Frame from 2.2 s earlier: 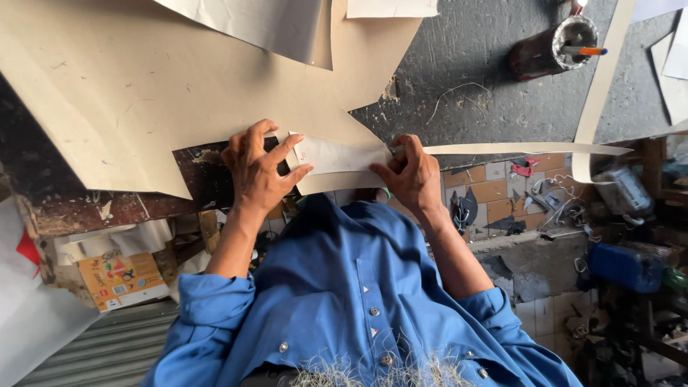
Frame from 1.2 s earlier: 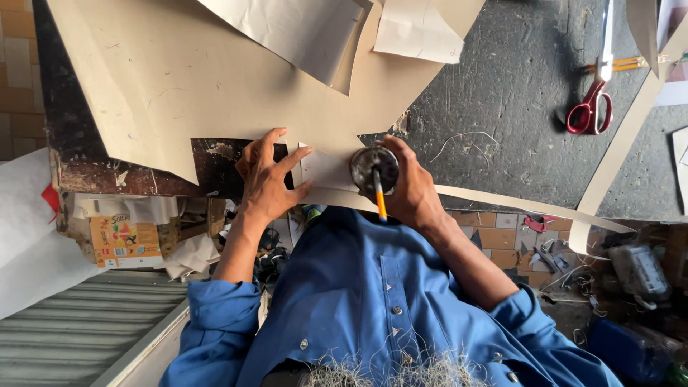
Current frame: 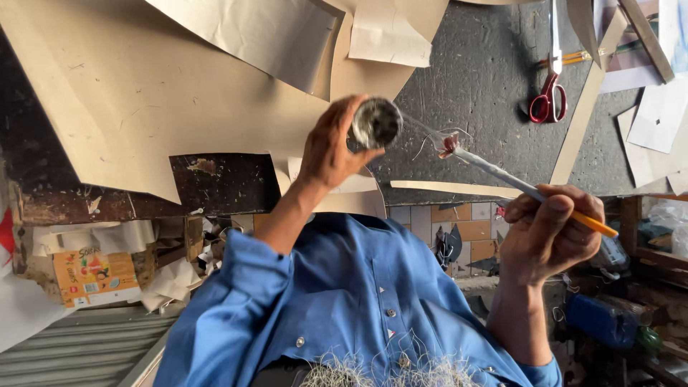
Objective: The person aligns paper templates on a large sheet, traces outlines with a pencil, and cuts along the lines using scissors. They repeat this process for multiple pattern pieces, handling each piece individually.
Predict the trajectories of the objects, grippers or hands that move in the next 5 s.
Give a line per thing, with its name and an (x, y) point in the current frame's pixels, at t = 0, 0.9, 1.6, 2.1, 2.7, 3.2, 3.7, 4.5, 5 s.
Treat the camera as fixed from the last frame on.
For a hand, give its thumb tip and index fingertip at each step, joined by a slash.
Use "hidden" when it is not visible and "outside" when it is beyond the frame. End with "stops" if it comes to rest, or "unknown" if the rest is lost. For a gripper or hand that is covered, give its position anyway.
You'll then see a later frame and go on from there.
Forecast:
small white tapered paper template: (349, 183) (345, 173) (339, 168) (328, 155) (337, 160) (316, 197) (325, 180) (338, 156) (335, 153)
round glue can: (373, 124) (372, 75) stops
orange and gray pen used as glue applicator: (532, 190) (383, 179) (378, 177) (384, 135) (421, 98) hidden hidden (402, 72) (402, 72)
left hand: (384, 154)/(363, 93) (309, 188)/(317, 181) (310, 182)/(309, 178) (311, 182)/(293, 177) (310, 169)/(301, 171) (315, 195)/(310, 186) (400, 166)/(393, 162) (305, 135)/(296, 132) (301, 133)/(290, 132)
right hand: (559, 205)/(542, 197) (400, 176)/(388, 174) (383, 176)/(381, 175) (410, 129)/(391, 133) (422, 95)/(421, 97) (323, 234)/(340, 191) unknown

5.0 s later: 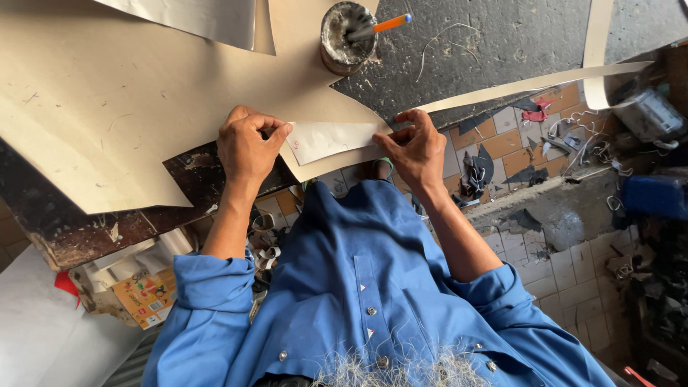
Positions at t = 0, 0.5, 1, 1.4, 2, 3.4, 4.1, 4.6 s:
small white tapered paper template: (331, 140) (329, 142) (331, 141) (329, 142) (325, 140) (314, 176) (303, 169) (303, 169)
pair of yellow pencils taped together: hidden hidden hidden hidden hidden outside (385, 188) (231, 195)
left hand: (291, 128)/(280, 129) (288, 128)/(277, 131) (288, 129)/(277, 131) (286, 132)/(276, 132) (349, 168)/(339, 129) (303, 187)/(283, 173) (330, 180)/(255, 174) (326, 177)/(253, 176)
right hand: (378, 136)/(399, 120) (375, 137)/(400, 123) (381, 146)/(379, 136) (381, 149)/(374, 138) (382, 148)/(376, 140) outside (450, 125)/(438, 128) (268, 167)/(260, 151)

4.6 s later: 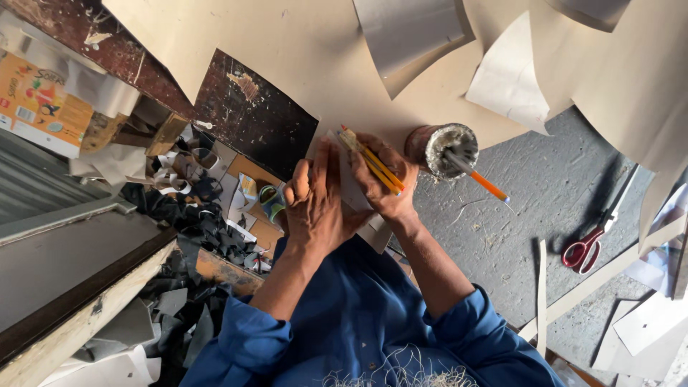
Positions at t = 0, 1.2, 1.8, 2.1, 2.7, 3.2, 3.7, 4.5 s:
pair of yellow pencils taped together: (372, 160) (374, 167) (386, 186) (389, 195) (400, 210) (406, 221) (412, 231) (445, 289)
left hand: (374, 211)/(331, 147) (373, 212)/(330, 146) (369, 212)/(329, 145) (367, 211)/(329, 143) (372, 212)/(327, 143) (372, 213)/(328, 142) (373, 209)/(327, 140) (385, 217)/(386, 179)
right hand: (355, 156)/(364, 139) (356, 162)/(364, 148) (368, 181)/(376, 165) (371, 190)/(380, 172) (383, 203)/(391, 187) (389, 211)/(398, 198) (394, 222)/(403, 207) (428, 271)/(437, 255)

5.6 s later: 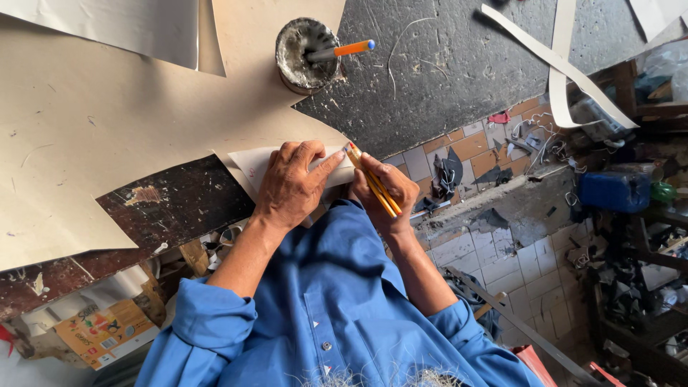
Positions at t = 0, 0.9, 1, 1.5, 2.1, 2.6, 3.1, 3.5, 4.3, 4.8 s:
pair of yellow pencils taped together: (373, 181) (379, 193) (381, 195) (370, 216) (299, 195) (296, 192) (308, 187) (333, 183) (349, 177) (369, 170)
left hand: (323, 173)/(344, 154) (325, 169)/(341, 152) (326, 169)/(342, 153) (262, 182)/(266, 165) (242, 196)/(240, 180) (242, 196)/(239, 181) (239, 194)/(236, 181) (244, 195)/(235, 171) stops
right hand: (358, 171)/(366, 155) (365, 184)/(371, 169) (368, 187)/(374, 172) (351, 224)/(348, 200) (278, 207)/(270, 191) (278, 204)/(273, 188) (291, 199)/(285, 184) (315, 194)/(310, 178) (328, 189)/(326, 172) (351, 180)/(348, 165)

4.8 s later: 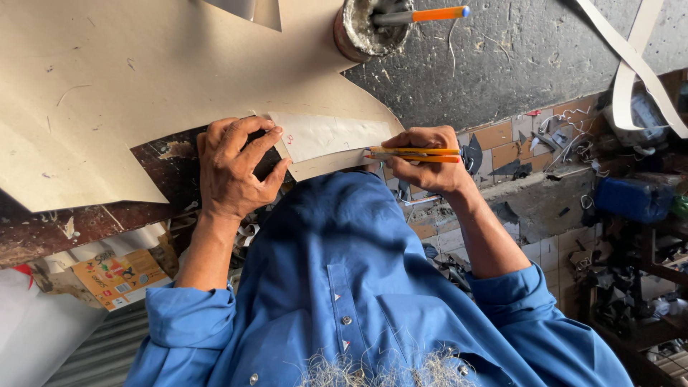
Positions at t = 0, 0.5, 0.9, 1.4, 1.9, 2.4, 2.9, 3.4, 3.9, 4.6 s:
pair of yellow pencils taped together: (414, 154) (430, 151) (537, 125) (429, 27) stops
red-handled scissors: hidden hidden hidden outside outside (396, 209) (378, 195) (381, 192) (392, 190) (395, 173)
left hand: (285, 159)/(280, 134) (286, 158)/(280, 131) (284, 161)/(279, 133) (328, 182)/(337, 132) (331, 166)/(350, 129) (335, 164)/(354, 129) (334, 160)/(352, 129) (338, 164)/(354, 128) (328, 180)/(304, 135) (310, 175)/(266, 159)
right hand: (392, 162)/(390, 146) (410, 158)/(407, 143) (505, 120)/(497, 111) outside outside (404, 241)/(410, 236) (385, 225)/(393, 222) (382, 217)/(402, 228) (429, 209)/(433, 213) (430, 175)/(453, 163)

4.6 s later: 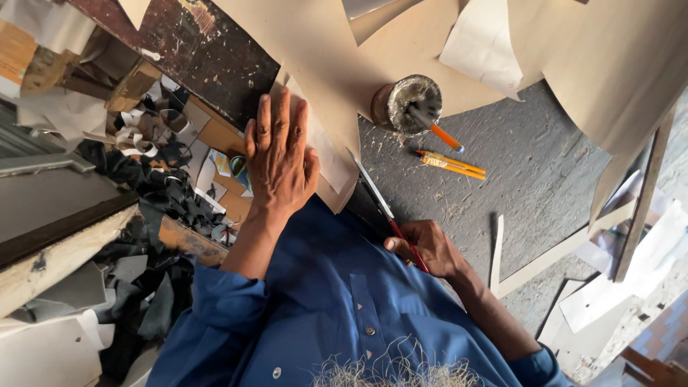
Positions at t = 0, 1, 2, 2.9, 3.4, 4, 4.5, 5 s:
small white tapered paper template: (320, 143) (320, 143) (322, 150) (323, 155) (320, 154) (311, 146) (273, 129) (276, 136)
red-handled scissors: (388, 215) (387, 215) (364, 189) (365, 173) (356, 160) (342, 143) (358, 95) (372, 93)
left hand: (311, 151)/(300, 102) (312, 152)/(300, 102) (308, 156)/(288, 104) (303, 187)/(292, 117) (298, 189)/(291, 114) (287, 169)/(289, 125) (254, 140)/(261, 119) (241, 136)/(259, 121)
right hand: (387, 245)/(401, 253) (385, 247)/(407, 257) (360, 212)/(376, 231) (360, 198)/(378, 216) (353, 185)/(368, 199) (341, 161)/(353, 179) (378, 108)/(390, 137) (382, 128)/(410, 127)

